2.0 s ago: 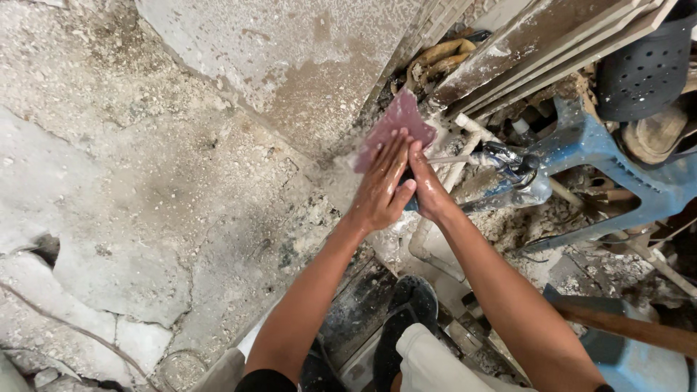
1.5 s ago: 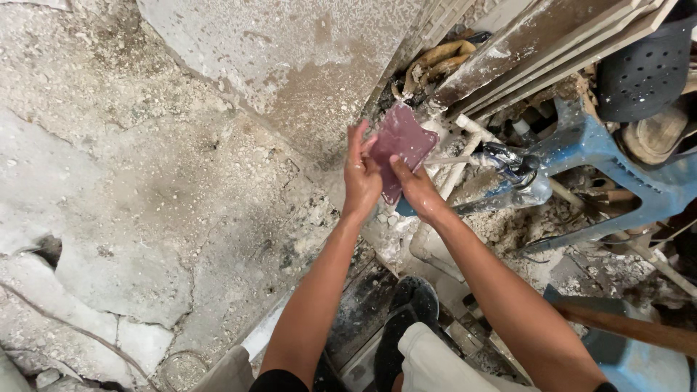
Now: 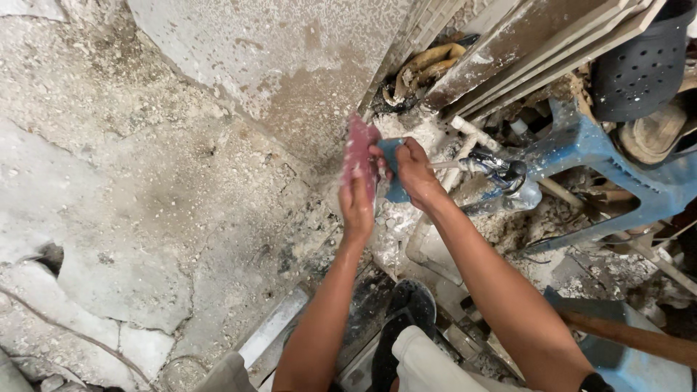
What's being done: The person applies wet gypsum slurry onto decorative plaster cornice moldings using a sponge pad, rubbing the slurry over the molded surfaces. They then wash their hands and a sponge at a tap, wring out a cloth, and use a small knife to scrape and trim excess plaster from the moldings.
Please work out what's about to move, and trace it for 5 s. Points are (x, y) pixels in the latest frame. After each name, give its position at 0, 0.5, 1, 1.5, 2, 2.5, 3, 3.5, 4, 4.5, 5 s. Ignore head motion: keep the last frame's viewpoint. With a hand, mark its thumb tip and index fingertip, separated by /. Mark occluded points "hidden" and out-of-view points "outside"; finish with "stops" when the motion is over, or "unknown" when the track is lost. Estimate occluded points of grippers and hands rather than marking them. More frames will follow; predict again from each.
maroon plastic profile scraper: (359, 159) (407, 167) (394, 139) (239, 97) hidden hidden hidden hidden hidden hidden hidden
left hand: (359, 170)/(370, 150) (434, 215)/(416, 162) (504, 186)/(492, 161) (313, 199)/(259, 110) unknown
right hand: (399, 141)/(386, 141) (430, 134)/(397, 130) (432, 158)/(418, 152) (306, 130)/(297, 133) unknown

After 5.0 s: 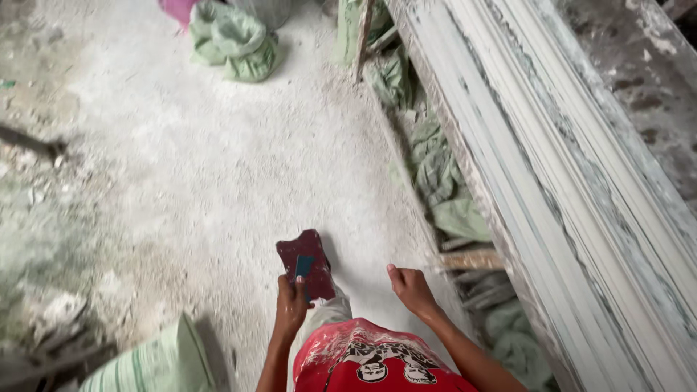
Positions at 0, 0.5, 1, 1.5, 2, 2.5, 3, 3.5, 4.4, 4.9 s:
maroon plastic profile scraper: (306, 265) (381, 101) outside outside outside stops
small blue plastic scraper: (304, 268) (371, 90) outside outside outside outside stops
left hand: (301, 276)/(298, 278) (363, 104)/(359, 112) outside outside outside outside outside outside outside outside
right hand: (388, 267)/(397, 286) (390, 140)/(391, 144) (483, 25)/(472, 31) (469, 17)/(465, 26) (437, 22)/(436, 30) (432, 9)/(435, 14) (430, 16)/(434, 19) (439, 16)/(441, 14) outside outside/(386, 8)

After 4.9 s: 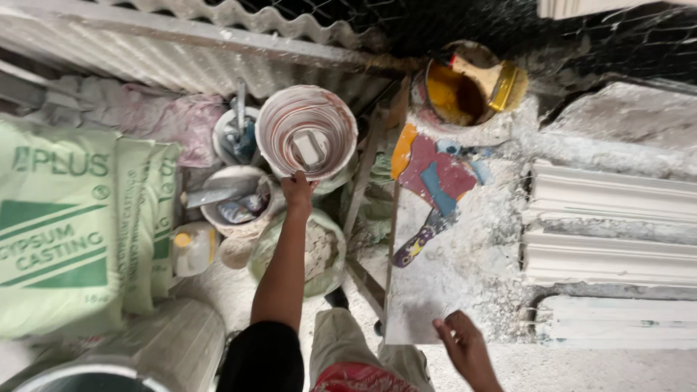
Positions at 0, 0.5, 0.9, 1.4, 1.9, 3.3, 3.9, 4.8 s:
plaster-streaked orange bucket: (307, 134) (323, 147) stops
small rectangular gray soap dish: (309, 147) (327, 157) stops
left hand: (300, 162)/(301, 168) (336, 192)/(327, 199) (382, 194)/(372, 176) (564, 245)/(556, 221) (682, 301)/(682, 286) outside outside outside
right hand: (434, 325)/(441, 328) (436, 319)/(434, 308) (619, 189)/(654, 150) outside (595, 323)/(586, 324) outside/(675, 367) outside/(521, 370) outside

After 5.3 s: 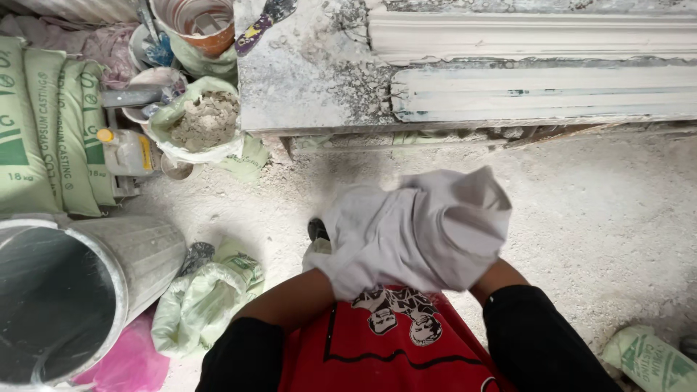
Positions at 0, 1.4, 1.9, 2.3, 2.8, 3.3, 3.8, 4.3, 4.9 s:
pale gray cloth: (419, 234) (385, 179) (510, 114) (402, 165) (355, 165) (400, 134) (330, 178) (384, 162) (365, 87)
left hand: (409, 248)/(416, 246) (393, 197)/(394, 185) (363, 234)/(367, 214) (280, 96)/(338, 35) (410, 147)/(412, 103) (400, 204)/(419, 167) (368, 184)/(368, 176) (345, 206)/(342, 158) (424, 28)/(418, 28)
right hand: (373, 218)/(370, 212) (425, 142)/(412, 121) (564, 62)/(542, 28) (447, 146)/(426, 108) (426, 129)/(408, 119) (454, 121)/(437, 108) (338, 197)/(329, 183) (411, 166)/(380, 160) (544, 12)/outside

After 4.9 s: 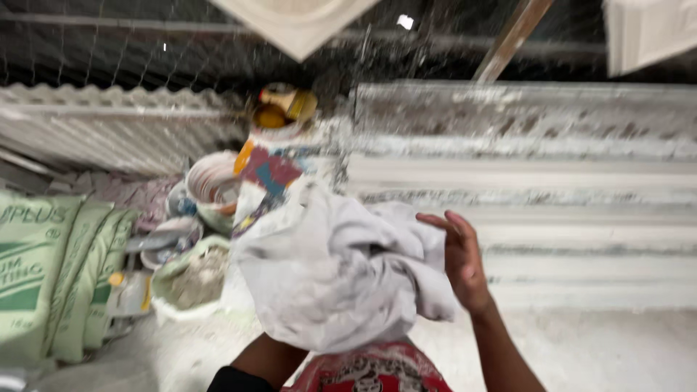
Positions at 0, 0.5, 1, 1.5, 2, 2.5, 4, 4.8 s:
pale gray cloth: (343, 272) outside outside hidden hidden hidden hidden hidden
putty knife with purple patterned handle: (257, 216) (257, 216) (257, 216) (234, 229) (292, 229) (232, 261) (249, 270) (242, 301)
left hand: (371, 263)/(373, 251) outside unknown
right hand: (467, 267)/(449, 214) (500, 164)/(504, 139) (450, 174)/(443, 162) (421, 234)/(412, 232) (375, 250)/(368, 251) (244, 262)/(252, 274) (269, 280)/(267, 264) (277, 317)/(270, 304)

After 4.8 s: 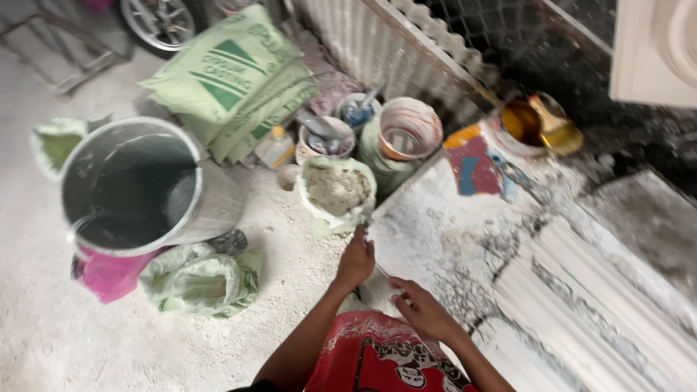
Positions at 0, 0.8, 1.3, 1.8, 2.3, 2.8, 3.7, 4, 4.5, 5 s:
putty knife with purple patterned handle: (374, 256) (536, 333) (604, 338) (582, 307) (564, 294) (549, 283) (538, 287) (549, 289) (588, 321) (593, 324)
left hand: (373, 239)/(362, 223) (507, 328)/(495, 322) (531, 330)/(521, 304) (512, 308)/(517, 293) (501, 296)/(503, 286) (484, 285)/(488, 270) (494, 283)/(508, 280) (499, 277)/(515, 284) (540, 307)/(541, 310) (543, 305)/(544, 306)
right hand: (393, 298)/(390, 278) (498, 356)/(512, 324) (565, 352)/(559, 331) (550, 323)/(544, 306) (538, 315)/(532, 298) (519, 300)/(515, 287) (551, 382)/(555, 365) outside outside outside

